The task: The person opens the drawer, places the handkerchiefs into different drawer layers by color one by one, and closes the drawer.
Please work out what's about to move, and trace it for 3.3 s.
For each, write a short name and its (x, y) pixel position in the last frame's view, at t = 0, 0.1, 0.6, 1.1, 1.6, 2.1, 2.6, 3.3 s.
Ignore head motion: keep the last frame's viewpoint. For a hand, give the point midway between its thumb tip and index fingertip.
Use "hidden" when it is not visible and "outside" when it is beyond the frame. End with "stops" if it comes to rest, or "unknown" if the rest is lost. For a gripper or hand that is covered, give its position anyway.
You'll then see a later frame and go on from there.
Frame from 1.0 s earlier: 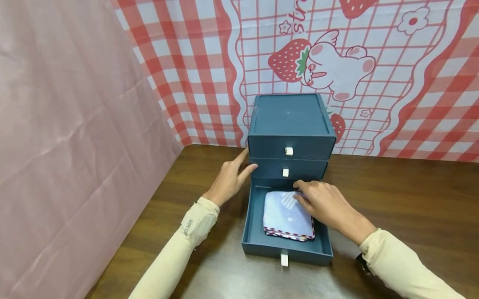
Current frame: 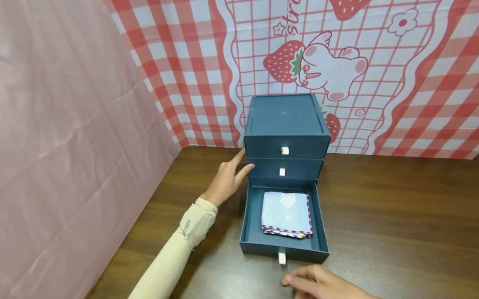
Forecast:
dark teal drawer with white pull tab: (284, 227) (284, 227) (283, 225) (288, 213) (287, 207) (284, 203) (284, 198) hidden
right hand: (289, 279) (285, 272) (277, 259) (284, 238) (282, 229) (280, 224) (281, 215) unknown

